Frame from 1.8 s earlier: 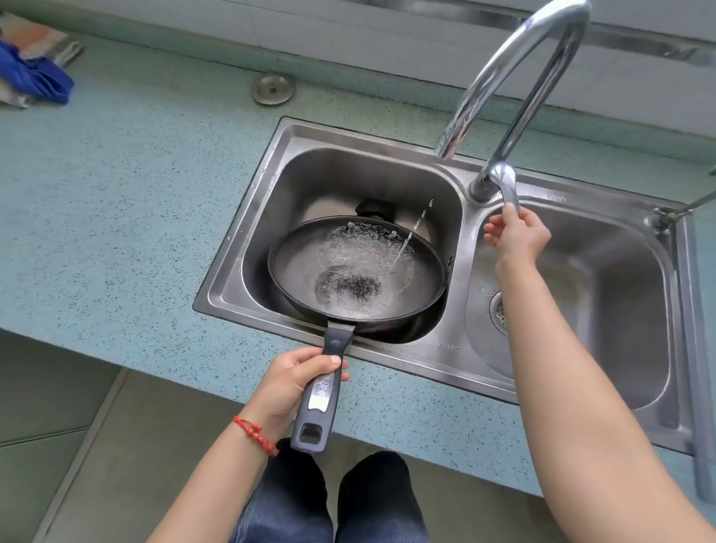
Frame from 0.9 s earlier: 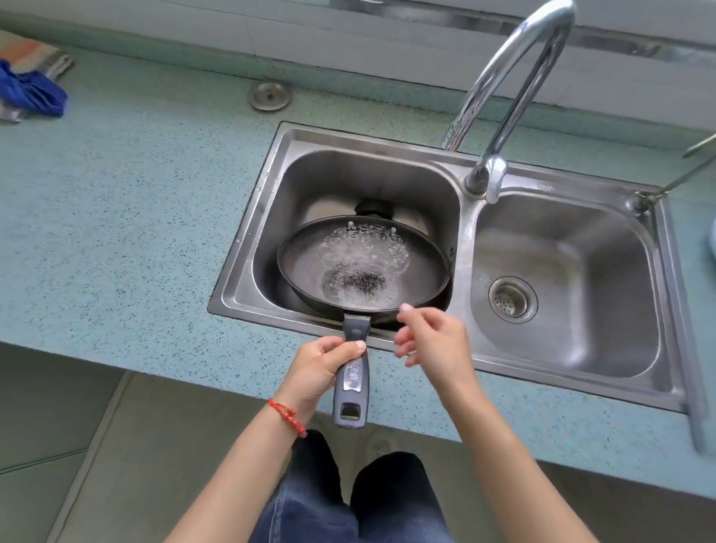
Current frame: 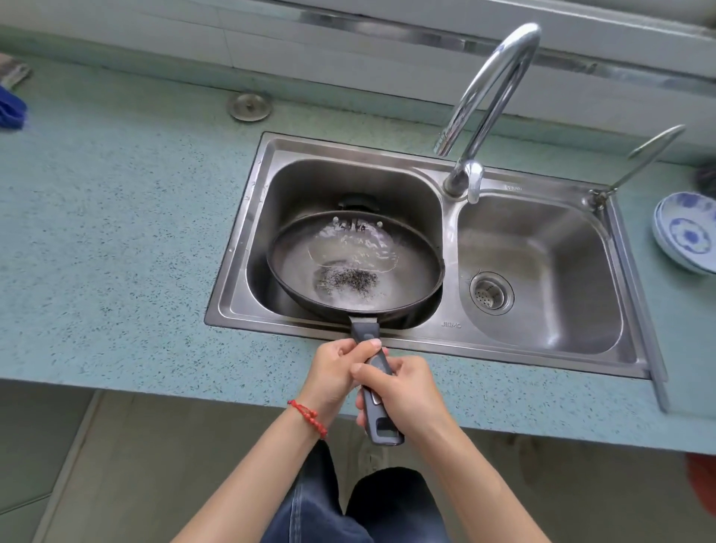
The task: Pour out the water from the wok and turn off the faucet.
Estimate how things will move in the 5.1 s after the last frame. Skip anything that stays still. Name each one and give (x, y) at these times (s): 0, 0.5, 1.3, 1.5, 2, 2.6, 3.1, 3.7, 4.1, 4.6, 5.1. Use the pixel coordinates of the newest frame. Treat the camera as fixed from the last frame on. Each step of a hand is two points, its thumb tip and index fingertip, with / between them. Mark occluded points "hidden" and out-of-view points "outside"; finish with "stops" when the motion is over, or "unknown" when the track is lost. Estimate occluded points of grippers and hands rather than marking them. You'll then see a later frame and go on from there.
dark metal wok with black handle: (356, 264) (366, 267) (338, 236) (333, 235) (325, 195) (327, 179) (355, 209) (355, 215) (349, 220) (350, 221) (337, 205)
left hand: (377, 343)/(378, 356) (398, 366)/(405, 372) (389, 361)/(389, 373) (387, 362)/(386, 372) (393, 354)/(398, 347) (394, 350)/(389, 358) (389, 351)/(377, 358) (391, 355)/(379, 359) (387, 357)/(375, 361) (389, 356)/(375, 357) (390, 354)/(386, 360)
right hand: (354, 371)/(361, 388) (367, 404)/(377, 424) (365, 403)/(371, 410) (370, 410)/(369, 422) (387, 413)/(382, 411) (390, 400)/(379, 413) (381, 398)/(370, 423) (384, 400)/(373, 437) (383, 403)/(371, 440) (384, 403)/(372, 440) (386, 401)/(382, 435)

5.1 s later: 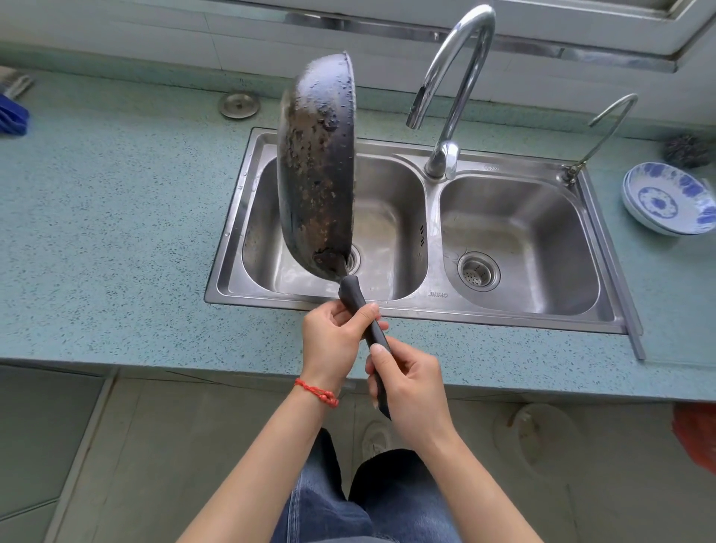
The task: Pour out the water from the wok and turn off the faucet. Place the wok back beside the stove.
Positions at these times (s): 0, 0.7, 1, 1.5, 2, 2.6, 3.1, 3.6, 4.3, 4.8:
dark metal wok with black handle: (318, 168) (295, 182) (263, 179) (220, 193) (170, 253) outside hidden hidden hidden hidden
left hand: (375, 305)/(372, 310) (356, 296)/(366, 305) (346, 291)/(360, 302) (306, 303)/(322, 309) (312, 337)/(324, 348) outside outside outside outside outside
right hand: (372, 343)/(369, 372) (331, 350)/(349, 324) (330, 345)/(338, 332) (294, 364)/(303, 358) (325, 408)/(321, 393) outside outside outside outside outside

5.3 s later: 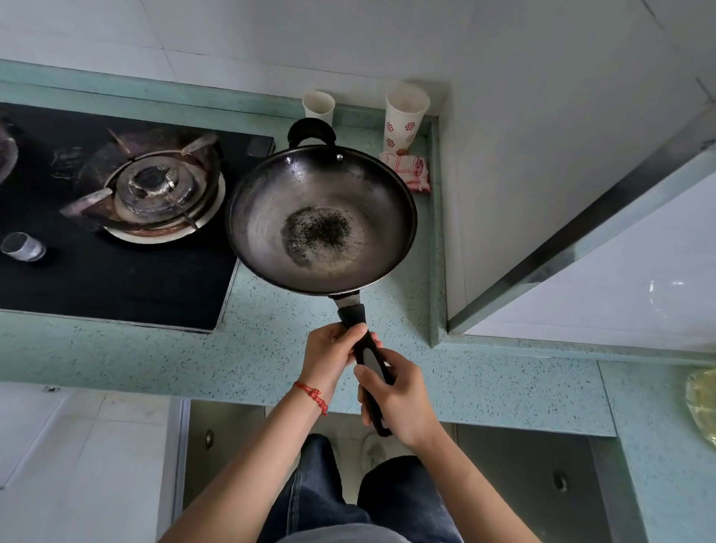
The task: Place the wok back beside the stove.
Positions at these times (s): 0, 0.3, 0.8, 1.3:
left hand: (366, 327)/(373, 335) (374, 326)/(380, 334) (404, 312)/(407, 328) (408, 303)/(412, 331)
right hand: (358, 366)/(361, 375) (370, 365)/(371, 361) (410, 349)/(408, 347) (420, 342)/(419, 341)

